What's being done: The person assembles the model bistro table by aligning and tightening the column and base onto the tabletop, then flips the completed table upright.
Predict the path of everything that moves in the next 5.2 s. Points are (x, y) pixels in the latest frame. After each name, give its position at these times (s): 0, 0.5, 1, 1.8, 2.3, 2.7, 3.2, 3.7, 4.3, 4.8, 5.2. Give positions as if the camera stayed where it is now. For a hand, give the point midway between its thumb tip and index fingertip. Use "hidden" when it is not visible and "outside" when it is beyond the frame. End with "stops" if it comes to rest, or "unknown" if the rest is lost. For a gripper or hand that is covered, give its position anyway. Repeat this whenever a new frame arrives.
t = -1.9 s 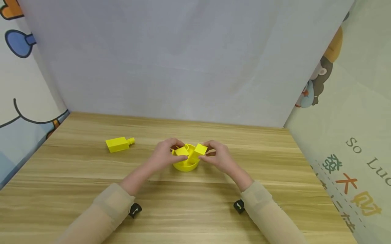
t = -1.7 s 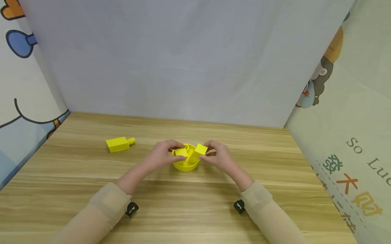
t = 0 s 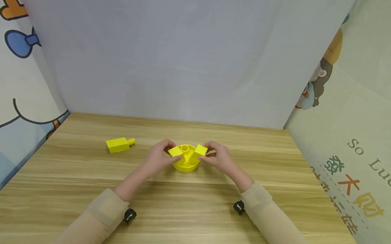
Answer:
yellow square table leg: (198, 153) (198, 153) (200, 151) (200, 151) (200, 151) (202, 150) (203, 148) (202, 146) (198, 145) (197, 143) (194, 140)
yellow square table leg: (177, 154) (177, 154) (177, 154) (177, 154) (177, 154) (177, 154) (181, 158) (188, 162) (196, 164) (198, 162) (197, 158)
yellow square table leg: (120, 144) (120, 144) (120, 144) (120, 144) (120, 144) (120, 145) (122, 145) (128, 141) (145, 138) (163, 141) (174, 144)
left hand: (178, 151) (177, 151) (172, 145) (134, 137) (119, 141) (117, 144) (119, 141) (128, 137) (148, 134) (166, 136) (174, 136)
right hand: (198, 151) (198, 151) (197, 149) (181, 149) (174, 150) (173, 152) (177, 155) (186, 159) (194, 161) (197, 158) (197, 154)

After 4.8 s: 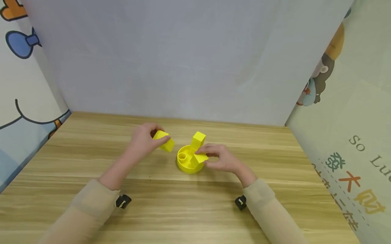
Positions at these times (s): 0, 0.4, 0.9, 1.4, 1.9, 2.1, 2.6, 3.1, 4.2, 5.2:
yellow square table leg: (197, 142) (194, 139) (193, 138) (193, 138) (193, 138) (192, 137) stops
yellow square table leg: (199, 160) (198, 157) (197, 155) (197, 155) (198, 154) (200, 151) stops
yellow square table leg: (164, 141) (174, 143) (178, 145) (177, 146) (175, 145) (177, 144) (181, 144) (178, 145) (180, 143) (180, 141)
left hand: (166, 135) (175, 135) (179, 137) (177, 139) (178, 142) (177, 142) (181, 142) (179, 143) (180, 142) (180, 137)
right hand: (198, 156) (198, 153) (198, 151) (196, 151) (195, 150) (197, 148) stops

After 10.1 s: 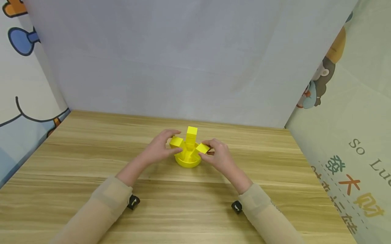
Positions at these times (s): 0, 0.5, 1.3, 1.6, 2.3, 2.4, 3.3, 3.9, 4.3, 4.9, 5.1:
yellow square table leg: (177, 144) (177, 143) (181, 142) (182, 142) (182, 141) (182, 141) (186, 147) (184, 140) (183, 141) (179, 142) (178, 142)

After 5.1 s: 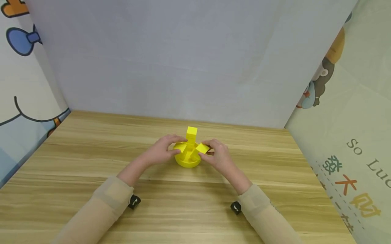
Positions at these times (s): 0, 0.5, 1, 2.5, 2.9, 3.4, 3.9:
yellow square table leg: (200, 150) (201, 150) (201, 150) (202, 149) (206, 143) (208, 144) (213, 143)
yellow square table leg: (180, 148) (180, 148) (179, 147) (184, 145) (185, 142) (187, 142) (193, 134)
left hand: (183, 144) (180, 146) (178, 144) (182, 141) (184, 137) stops
right hand: (198, 147) (198, 147) (198, 147) (202, 152) (199, 158) (200, 159) (205, 155)

